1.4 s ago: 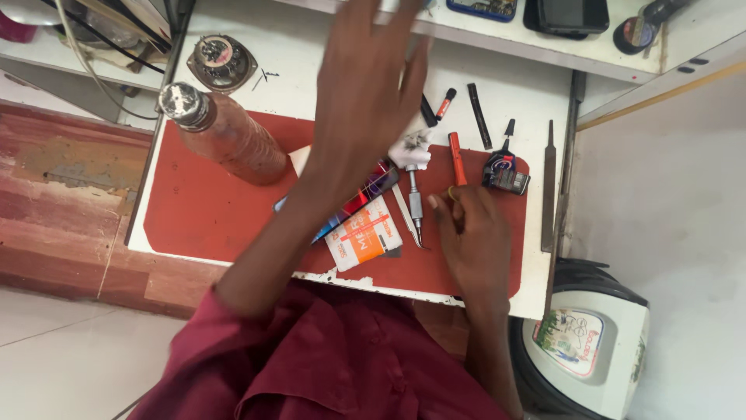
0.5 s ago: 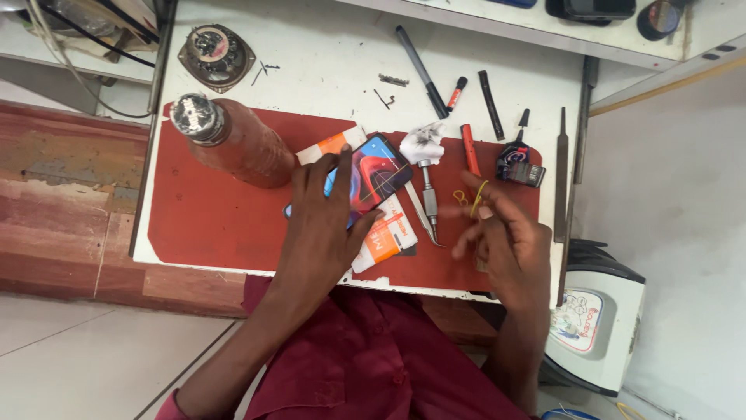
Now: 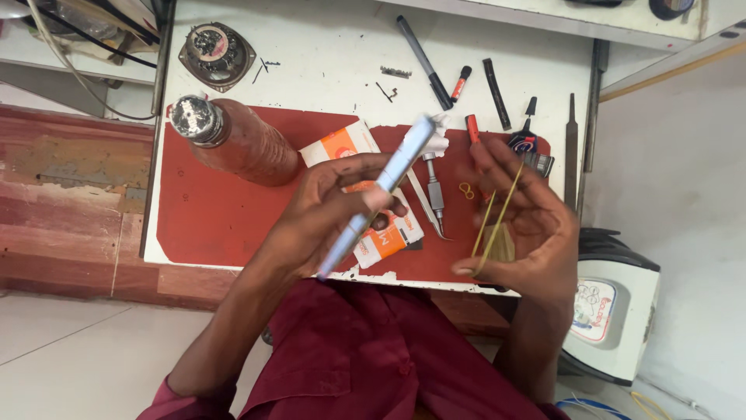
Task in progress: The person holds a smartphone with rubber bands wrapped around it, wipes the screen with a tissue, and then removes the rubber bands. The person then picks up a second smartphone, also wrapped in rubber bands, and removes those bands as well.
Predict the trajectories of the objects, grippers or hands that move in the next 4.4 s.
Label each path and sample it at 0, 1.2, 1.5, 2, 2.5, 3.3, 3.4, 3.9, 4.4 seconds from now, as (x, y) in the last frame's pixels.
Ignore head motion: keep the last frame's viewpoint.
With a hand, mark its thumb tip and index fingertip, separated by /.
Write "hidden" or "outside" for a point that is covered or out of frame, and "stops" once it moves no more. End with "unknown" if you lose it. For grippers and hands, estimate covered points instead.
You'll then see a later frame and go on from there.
blue smartphone wrapped in rubber bands: (375, 198) (367, 168) (375, 179) (383, 197) (375, 191) (394, 203) (398, 205) (403, 209) (408, 209)
yellow rubber band: (498, 217) (500, 205) (494, 211) (470, 196) (457, 207) (488, 206) (487, 208) (485, 221) (490, 225)
left hand: (379, 197)/(397, 160) (347, 142)/(414, 148) (364, 177)/(418, 177) (354, 173)/(411, 177) (326, 146)/(421, 168) (358, 144)/(380, 136) (365, 145)/(385, 134) (361, 155)/(405, 161) (364, 160)/(379, 154)
right hand: (459, 260)/(499, 147) (478, 241)/(473, 144) (473, 258)/(466, 142) (433, 212)/(471, 141) (446, 212)/(446, 173) (458, 203)/(471, 182) (458, 207)/(472, 190) (462, 220)/(466, 208) (466, 217)/(468, 217)

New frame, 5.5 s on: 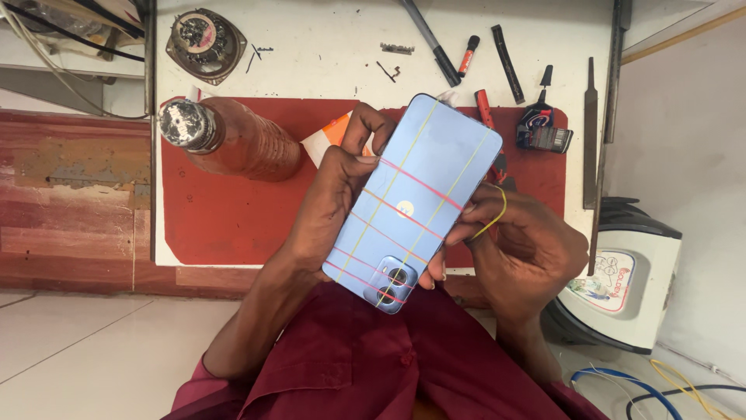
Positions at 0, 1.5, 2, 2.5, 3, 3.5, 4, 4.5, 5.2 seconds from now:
blue smartphone wrapped in rubber bands: (413, 203) (392, 206) (404, 205) (405, 156) (403, 206) (391, 187) (376, 218) (356, 197) (392, 197)
yellow rubber band: (495, 211) (439, 218) (505, 235) (511, 166) (456, 207) (412, 163) (412, 179) (377, 152) (402, 141)
left hand: (373, 149)/(389, 146) (396, 216)/(449, 155) (419, 225)/(422, 148) (444, 203)/(394, 104) (411, 225)/(449, 159) (410, 225)/(408, 131) (404, 217)/(426, 200) (344, 152)/(408, 175) (398, 168)/(398, 120)
right hand: (467, 213)/(475, 205) (432, 272)/(414, 171) (583, 332)/(518, 309) (479, 174)/(587, 55) (479, 248)/(455, 194) (514, 162)/(515, 140) (426, 172)/(446, 137) (482, 144)/(491, 123) (478, 169)/(485, 163)

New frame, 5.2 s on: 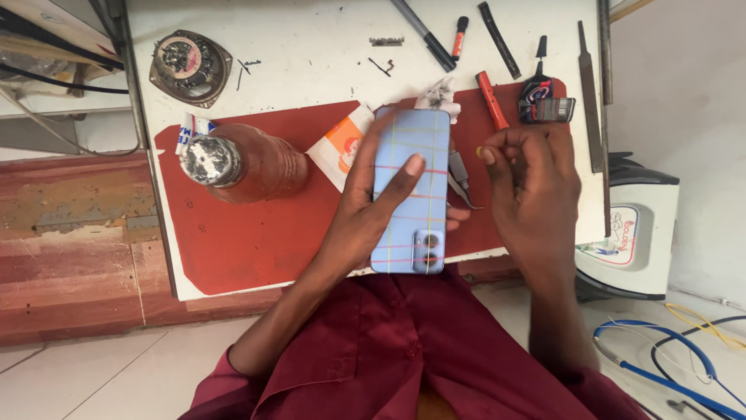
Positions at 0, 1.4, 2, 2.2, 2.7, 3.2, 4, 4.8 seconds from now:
blue smartphone wrapped in rubber bands: (410, 191) (405, 164) (421, 149) (474, 150) (480, 254) (456, 266) (471, 228) (443, 235)
yellow rubber band: (413, 135) (404, 96) (387, 101) (437, 108) (418, 213) (399, 315) (436, 291) hidden
yellow rubber band: (481, 153) (541, 253) (497, 229) (539, 217) (540, 245) (498, 274) (562, 218) (506, 227)
left hand: (414, 162)/(404, 115) (413, 134)/(425, 109) (448, 184)/(376, 104) (490, 207)/(390, 140) (481, 260)/(589, 252) (460, 268)/(470, 207) (452, 209)/(438, 157) (438, 250)/(472, 213)
right hand: (486, 152)/(493, 146) (481, 299)/(564, 151) (457, 237)/(498, 180) (501, 223)/(541, 176) (514, 250)/(515, 231) (521, 328)/(506, 302) (669, 318)/outside (472, 255)/(473, 170)

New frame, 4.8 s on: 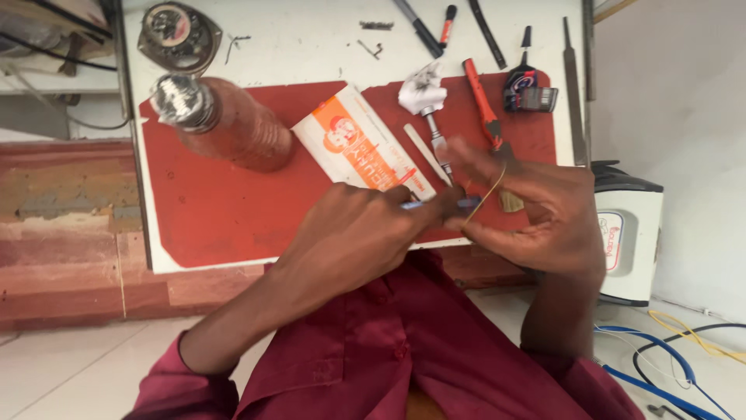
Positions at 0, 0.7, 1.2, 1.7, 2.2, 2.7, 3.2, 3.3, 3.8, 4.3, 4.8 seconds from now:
blue smartphone wrapped in rubber bands: (425, 207) (415, 228) (409, 208) (451, 161) (415, 213) (417, 195) (452, 189) (455, 191) (494, 199) (482, 215) (459, 157)
yellow rubber band: hidden hidden (364, 250) (422, 232) (394, 236) (364, 240) (400, 232) (403, 232) hidden hidden hidden
yellow rubber band: (486, 196) (469, 239) (465, 235) (533, 173) (475, 211) (452, 181) (472, 190) (472, 192) (475, 190) (467, 204) (469, 131)
left hand: (420, 222)/(454, 185) (423, 239)/(464, 207) (418, 201)/(419, 153) (438, 157)/(419, 100) (423, 224)/(467, 192) (419, 189)/(424, 135) (436, 189)/(439, 132) (443, 190)/(449, 135) (463, 197)/(460, 163) (460, 206)/(459, 172) (459, 155)/(439, 101)
right hand: (454, 227)/(455, 139) (442, 283)/(427, 200) (484, 286)/(455, 277) (612, 210)/(715, 147) (468, 238)/(444, 196) (489, 219)/(508, 162) (513, 232)/(539, 168) (522, 238)/(553, 165) (525, 198)/(537, 161) (518, 208)/(523, 181) (506, 121)/(503, 97)

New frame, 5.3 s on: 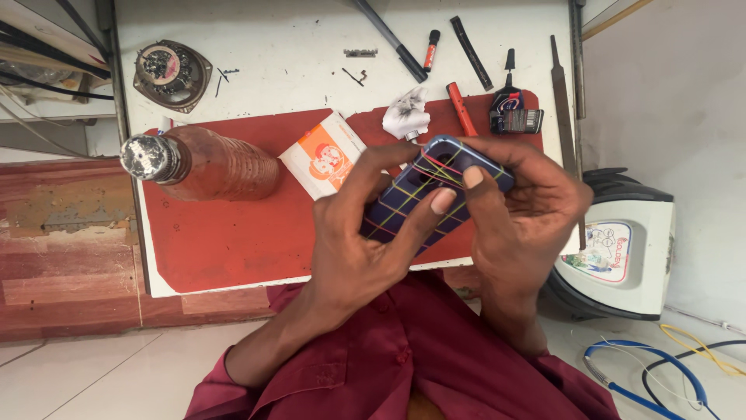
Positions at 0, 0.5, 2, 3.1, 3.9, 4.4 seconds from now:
blue smartphone wrapped in rubber bands: (431, 196) (411, 223) (412, 195) (418, 183) (411, 174) (390, 174)
yellow rubber band: hidden (384, 286) (396, 259) (410, 245) (399, 234) (385, 236)
yellow rubber band: (441, 175) (431, 193) (429, 129) (425, 125) (413, 107) (389, 113)
left hand: (443, 191)/(414, 156) (401, 158)/(403, 155) (398, 138)/(397, 116) (377, 135)/(396, 112) (369, 185)/(400, 119) (254, 229)/(254, 209)
right hand: (464, 163)/(464, 147) (427, 213)/(451, 144) (454, 196)/(454, 156) (464, 176)/(459, 147) (447, 178)/(421, 142) (446, 150)/(367, 117)

